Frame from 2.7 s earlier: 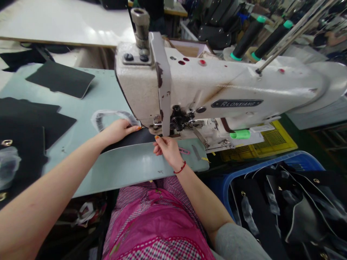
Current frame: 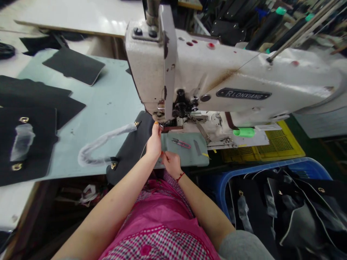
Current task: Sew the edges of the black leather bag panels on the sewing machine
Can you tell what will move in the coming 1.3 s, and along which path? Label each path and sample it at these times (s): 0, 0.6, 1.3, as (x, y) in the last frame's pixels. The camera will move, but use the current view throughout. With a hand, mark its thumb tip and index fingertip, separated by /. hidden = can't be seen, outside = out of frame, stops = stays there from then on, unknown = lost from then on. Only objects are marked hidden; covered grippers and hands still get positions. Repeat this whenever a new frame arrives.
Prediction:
black leather bag panel with wrapped handle: (130, 150) (125, 156) (153, 165)
right hand: (162, 153)/(161, 161) (154, 124)/(150, 134) (157, 126)/(163, 138)

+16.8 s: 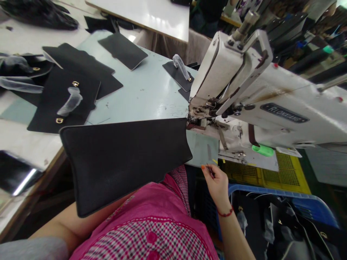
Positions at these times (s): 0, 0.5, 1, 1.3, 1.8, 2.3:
black leather bag panel with wrapped handle: hidden hidden (142, 138) (153, 127) (155, 119) (142, 138)
pink thread snips: (210, 171) (201, 171) (171, 155) (184, 138) (191, 133) (190, 155)
right hand: (202, 167)/(203, 173) (195, 167)/(191, 170) (173, 150)/(169, 151) (171, 139)/(178, 147) (179, 134)/(186, 142) (180, 160)/(175, 156)

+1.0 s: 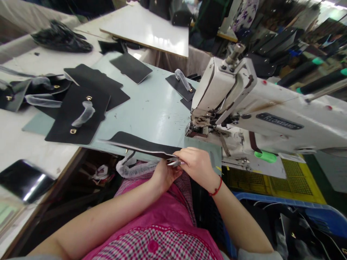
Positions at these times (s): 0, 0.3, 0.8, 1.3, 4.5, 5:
black leather bag panel with wrapped handle: (147, 147) (158, 136) (160, 128) (149, 146) (151, 160) (149, 161)
pink thread snips: (176, 162) (187, 145) (193, 141) (193, 161) (186, 169) (183, 170)
left hand: (171, 153)/(176, 157) (169, 155)/(170, 157) (172, 159)/(169, 160) (172, 173)/(173, 169) unknown
right hand: (177, 158)/(174, 158) (176, 147)/(182, 154) (182, 142)/(189, 149) (184, 167)/(179, 163) (182, 172)/(179, 171) (180, 174)/(177, 172)

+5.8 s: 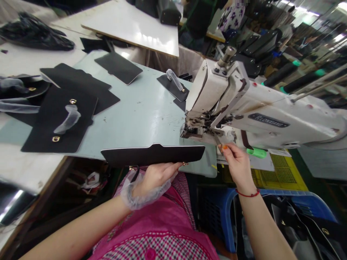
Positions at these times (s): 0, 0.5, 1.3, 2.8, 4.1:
black leather bag panel with wrapped handle: (153, 155) (143, 150) (172, 105) stops
black leather bag panel with wrapped handle: (62, 121) (62, 121) (62, 121) (158, 156) (171, 124)
pink thread snips: (218, 142) (201, 160) (195, 155) hidden (201, 148)
left hand: (173, 171)/(182, 165) (163, 163)/(167, 157) (150, 119)/(147, 105) unknown
right hand: (220, 149)/(217, 148) (199, 160)/(198, 159) (194, 156)/(195, 151) (194, 154)/(185, 150) (184, 131)/(178, 139)

